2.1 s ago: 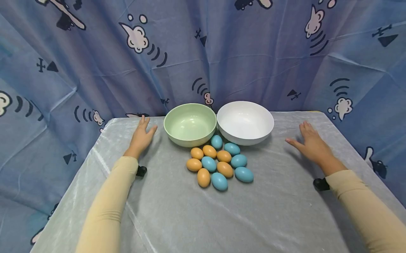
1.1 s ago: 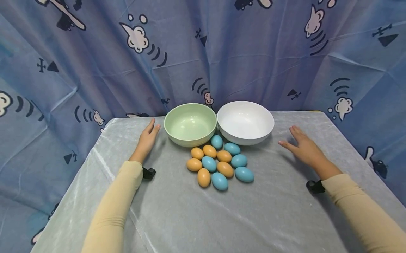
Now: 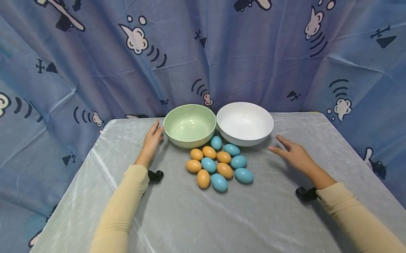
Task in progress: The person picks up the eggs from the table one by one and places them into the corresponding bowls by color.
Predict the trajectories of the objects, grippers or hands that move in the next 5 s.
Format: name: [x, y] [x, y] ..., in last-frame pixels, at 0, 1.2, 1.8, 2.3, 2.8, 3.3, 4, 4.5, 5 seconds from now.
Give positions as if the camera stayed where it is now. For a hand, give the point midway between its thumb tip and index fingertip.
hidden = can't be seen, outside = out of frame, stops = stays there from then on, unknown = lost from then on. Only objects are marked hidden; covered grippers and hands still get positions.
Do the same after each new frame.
right hand: [279, 140] [266, 149] [258, 153] [252, 155] [249, 157] [248, 157] [247, 159] stops

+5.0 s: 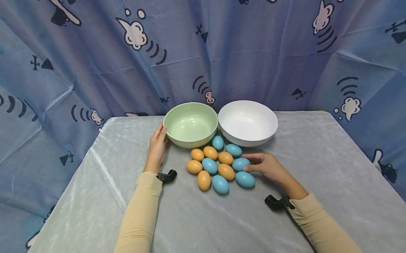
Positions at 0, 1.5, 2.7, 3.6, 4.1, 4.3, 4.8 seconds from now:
blue egg: [241, 165] [244, 157] [243, 129] [241, 123] [237, 124] [237, 126] [236, 131]
right hand: [248, 162] [252, 154] [252, 127] [248, 121] [245, 122] [244, 124] [243, 129]

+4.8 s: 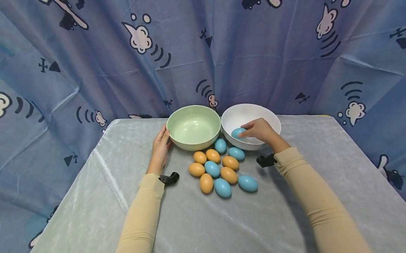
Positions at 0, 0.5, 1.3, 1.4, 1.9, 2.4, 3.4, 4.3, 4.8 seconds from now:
right hand: [246, 132] [246, 133] [247, 132] [248, 130] [250, 128] [258, 150] [257, 169] [256, 176] [253, 180]

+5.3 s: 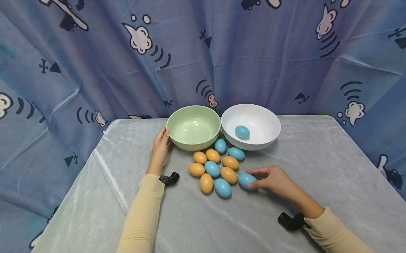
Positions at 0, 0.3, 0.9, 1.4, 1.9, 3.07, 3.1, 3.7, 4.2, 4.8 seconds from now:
blue egg: [248, 181] [248, 176] [245, 163] [247, 152] [248, 141] [253, 122] [253, 122] [253, 120] [252, 119] [249, 120]
right hand: [253, 179] [254, 173] [251, 160] [253, 148] [254, 137] [260, 119] [260, 119] [259, 116] [257, 116] [256, 117]

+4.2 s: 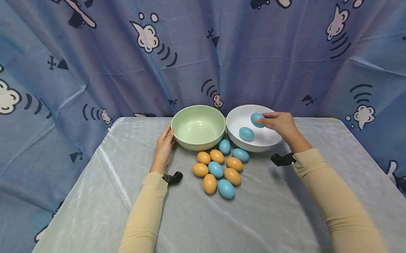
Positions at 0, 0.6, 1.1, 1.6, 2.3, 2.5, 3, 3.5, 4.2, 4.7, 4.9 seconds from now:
blue egg: [258, 120] [255, 121] [254, 124] [254, 127] stops
right hand: [264, 117] [262, 118] [261, 121] [260, 124] [260, 128] [260, 128] [260, 124] [257, 122] [258, 138] [253, 152] [249, 158]

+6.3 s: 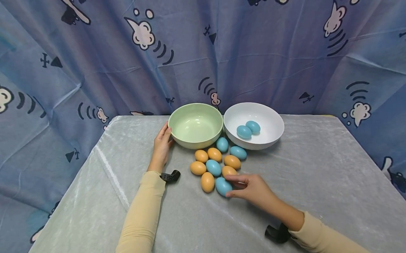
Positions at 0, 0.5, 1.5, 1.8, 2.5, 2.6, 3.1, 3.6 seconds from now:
blue egg: [223, 187] [223, 189] [222, 190] [221, 190] [224, 181] [225, 179] [229, 173] [235, 164]
right hand: [231, 186] [228, 189] [227, 190] [227, 190] [231, 180] [232, 178] [236, 171] [243, 162]

